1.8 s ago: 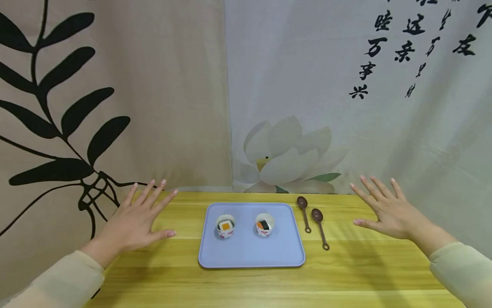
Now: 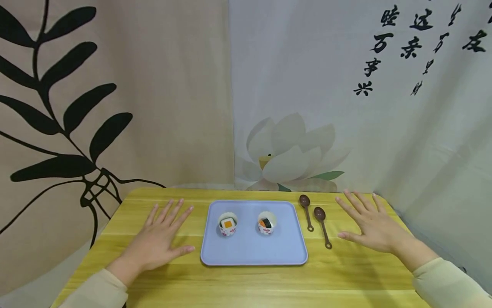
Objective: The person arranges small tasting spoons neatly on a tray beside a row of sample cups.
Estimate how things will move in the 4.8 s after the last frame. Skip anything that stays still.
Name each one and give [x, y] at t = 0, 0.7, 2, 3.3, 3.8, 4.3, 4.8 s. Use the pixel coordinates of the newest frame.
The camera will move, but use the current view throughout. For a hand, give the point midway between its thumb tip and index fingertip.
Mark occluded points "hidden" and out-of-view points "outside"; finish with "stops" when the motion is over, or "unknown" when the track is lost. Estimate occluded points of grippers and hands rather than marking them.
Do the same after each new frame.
right hand: [333, 215] [323, 218] [300, 232] [293, 241] stops

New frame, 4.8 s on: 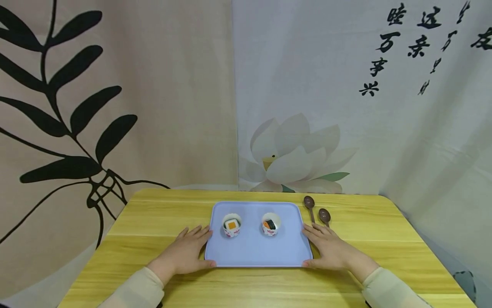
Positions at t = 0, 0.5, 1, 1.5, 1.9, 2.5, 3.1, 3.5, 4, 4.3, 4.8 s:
right hand: [297, 245] [298, 243] [300, 238] [308, 229] [316, 225] [323, 220] [326, 225] [325, 230] stops

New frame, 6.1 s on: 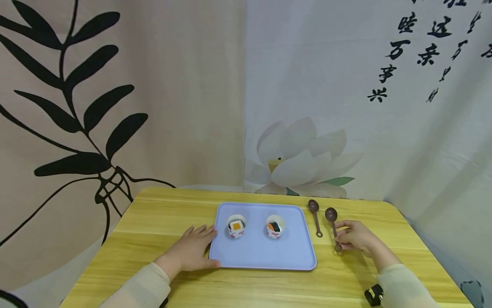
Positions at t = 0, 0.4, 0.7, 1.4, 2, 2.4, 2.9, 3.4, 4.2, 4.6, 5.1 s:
small brown spoon: [334, 227] [333, 223] [331, 221] [319, 219] [300, 217] [287, 220] [276, 224] [267, 226] [257, 232] [256, 234] [254, 235]
right hand: [330, 233] [330, 229] [327, 228] [315, 225] [295, 222] [283, 226] [272, 230] [263, 232] [253, 239] [251, 242] [249, 243]

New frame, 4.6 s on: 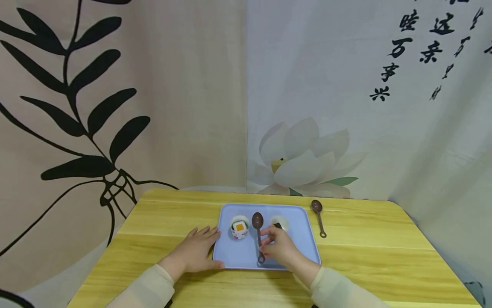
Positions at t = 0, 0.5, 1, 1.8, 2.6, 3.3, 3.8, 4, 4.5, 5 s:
right hand: [255, 243] [253, 244] [251, 244] [252, 246] [252, 245] [259, 239] [263, 231] [267, 228] [282, 225] [297, 219]

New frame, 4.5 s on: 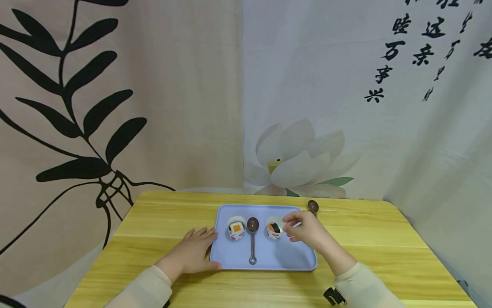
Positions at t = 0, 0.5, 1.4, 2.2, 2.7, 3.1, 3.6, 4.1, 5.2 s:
right hand: [279, 225] [295, 219] [308, 212] [314, 217] [313, 220] [311, 221] [312, 222] [313, 221] [309, 222]

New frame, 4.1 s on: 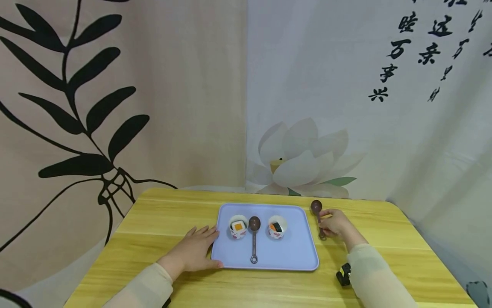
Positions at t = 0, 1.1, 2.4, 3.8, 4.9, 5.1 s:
small brown spoon: [319, 218] [315, 218] [303, 233] [296, 238] stops
right hand: [315, 221] [310, 222] [300, 237] [293, 242] stops

